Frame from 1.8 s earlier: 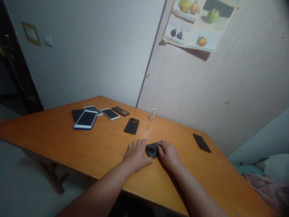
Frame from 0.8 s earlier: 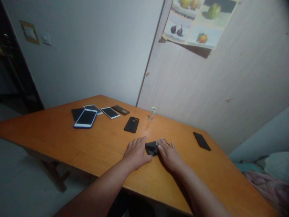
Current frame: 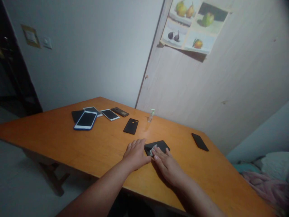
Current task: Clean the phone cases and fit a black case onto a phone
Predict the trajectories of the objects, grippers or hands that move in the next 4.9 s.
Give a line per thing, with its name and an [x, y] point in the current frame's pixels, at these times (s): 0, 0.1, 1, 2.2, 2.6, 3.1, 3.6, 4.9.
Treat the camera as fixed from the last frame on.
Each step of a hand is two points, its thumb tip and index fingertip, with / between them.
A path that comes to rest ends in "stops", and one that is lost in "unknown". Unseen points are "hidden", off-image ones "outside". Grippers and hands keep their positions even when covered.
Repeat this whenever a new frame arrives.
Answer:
black smartphone with white label: [157, 147] [156, 148] [158, 146] [155, 148] [155, 148] [159, 147] [157, 148] [151, 150]
small crumpled white wipe: [153, 150] [162, 147] [147, 146] [162, 144] [161, 146] [147, 145] [157, 148] [173, 154]
left hand: [150, 156]/[146, 141] [149, 157]/[147, 141] [149, 156]/[146, 140] [149, 158]/[148, 147] [149, 158]/[148, 148] [148, 156]/[146, 140] [149, 158]/[147, 143] [140, 141]/[140, 148]
right hand: [156, 157]/[153, 151] [162, 153]/[161, 148] [148, 150]/[145, 146] [161, 153]/[161, 146] [161, 156]/[159, 150] [147, 152]/[143, 147] [156, 160]/[155, 152] [175, 154]/[173, 153]

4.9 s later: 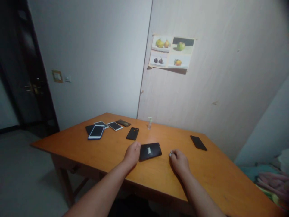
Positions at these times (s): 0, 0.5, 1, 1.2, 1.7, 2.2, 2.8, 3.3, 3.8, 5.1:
black smartphone with white label: [149, 151] [151, 159] [151, 161] [151, 160] stops
small crumpled white wipe: [171, 154] [170, 156] [164, 159] [150, 161] [148, 162] [151, 159] [158, 158] hidden hidden [163, 155]
left hand: [139, 144]/[141, 150] [139, 152]/[140, 157] [144, 168]/[142, 156] [143, 169]/[141, 157] [145, 170]/[141, 158] [145, 169]/[142, 159] [144, 168]/[142, 156] [144, 168]/[142, 156] [144, 168]/[143, 156] [145, 169]/[141, 152]
right hand: [173, 154]/[171, 154] [172, 157]/[170, 157] [165, 161]/[162, 160] [153, 170]/[150, 163] [148, 171]/[146, 162] [151, 165]/[150, 159] [154, 163]/[154, 156] [150, 161]/[149, 156] [149, 159]/[147, 155] [157, 160]/[157, 155]

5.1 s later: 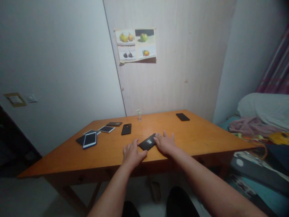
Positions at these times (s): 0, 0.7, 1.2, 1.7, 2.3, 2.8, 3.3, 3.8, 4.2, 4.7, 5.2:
small crumpled white wipe: [157, 136] [152, 140] [155, 135] [151, 138] [150, 137] [142, 145] [144, 147] [144, 147] [144, 147] [150, 147] [151, 143]
left hand: [145, 152]/[138, 141] [146, 151]/[141, 144] [145, 151]/[140, 145] [145, 151]/[140, 147] [146, 152]/[141, 146] [144, 151]/[141, 143] [147, 151]/[138, 138] [147, 151]/[138, 139] [147, 151]/[140, 140] [147, 151]/[143, 144] [147, 151]/[143, 144]
right hand: [153, 141]/[152, 138] [151, 146]/[149, 142] [153, 142]/[151, 138] [151, 142]/[149, 140] [151, 139]/[149, 139] [142, 148]/[138, 146] [146, 150]/[143, 148] [147, 146]/[145, 144] [147, 147]/[145, 144] [153, 151]/[151, 144] [154, 148]/[152, 143]

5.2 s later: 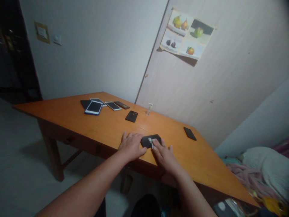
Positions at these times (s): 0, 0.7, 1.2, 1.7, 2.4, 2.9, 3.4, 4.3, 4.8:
black smartphone with white label: [151, 140] [152, 140] [154, 142] [158, 141] stops
small crumpled white wipe: [152, 142] [150, 141] [166, 142] [158, 144] [170, 140] [162, 140] [155, 139] [157, 137] [165, 138]
left hand: [146, 148]/[144, 139] [144, 148]/[144, 138] [145, 146]/[146, 137] [147, 146]/[145, 139] [153, 148]/[148, 141] stops
right hand: [154, 149]/[152, 142] [152, 147]/[150, 141] [165, 146]/[163, 141] [157, 149]/[152, 142] [166, 142]/[164, 139] [162, 143]/[159, 139] [158, 141]/[154, 139] [157, 140]/[153, 137] [161, 140]/[159, 136]

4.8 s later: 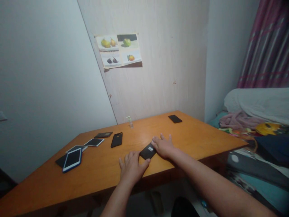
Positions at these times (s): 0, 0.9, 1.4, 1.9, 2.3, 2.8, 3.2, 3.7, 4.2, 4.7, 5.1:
black smartphone with white label: [149, 150] [150, 149] [150, 151] [148, 150] [148, 149] [146, 151] [145, 151] [142, 150] [134, 142] [131, 148] [133, 148]
small crumpled white wipe: [154, 142] [157, 150] [160, 145] [156, 138] [137, 153] [139, 149] [153, 139] [155, 146] [138, 156] [135, 162] [138, 155]
left hand: [148, 161]/[141, 155] [146, 158]/[140, 154] [146, 160]/[141, 155] [139, 159]/[137, 152] [139, 160]/[139, 153] [139, 159]/[139, 152] [138, 157]/[137, 152] [136, 155]/[133, 152] [130, 154]/[125, 152] [127, 164]/[123, 161] [130, 165]/[126, 163]
right hand: [150, 146]/[149, 143] [157, 152]/[155, 152] [161, 145]/[158, 145] [158, 136]/[156, 138] [140, 149]/[141, 152] [142, 146]/[144, 149] [151, 136]/[151, 140] [152, 143]/[156, 146] [138, 149]/[140, 153] [136, 152]/[138, 155] [139, 147]/[143, 151]

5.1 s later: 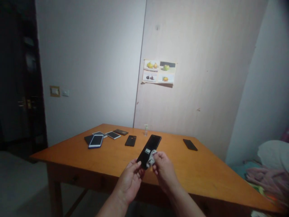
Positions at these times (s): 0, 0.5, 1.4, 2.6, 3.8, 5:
black smartphone with white label: [149, 151] [149, 152] [149, 161] [151, 164] [148, 166] [147, 142]
small crumpled white wipe: [152, 159] [151, 162] [160, 154] [152, 156] [166, 150] [172, 156]
left hand: [142, 164]/[139, 161] [143, 164]/[140, 162] [141, 158]/[144, 152] [149, 163]/[151, 164] [144, 158]/[146, 161] [136, 155]/[136, 150]
right hand: [155, 152]/[156, 157] [155, 155]/[156, 160] [163, 151]/[161, 151] [157, 159]/[152, 152] [167, 151]/[164, 151] [152, 144]/[152, 144]

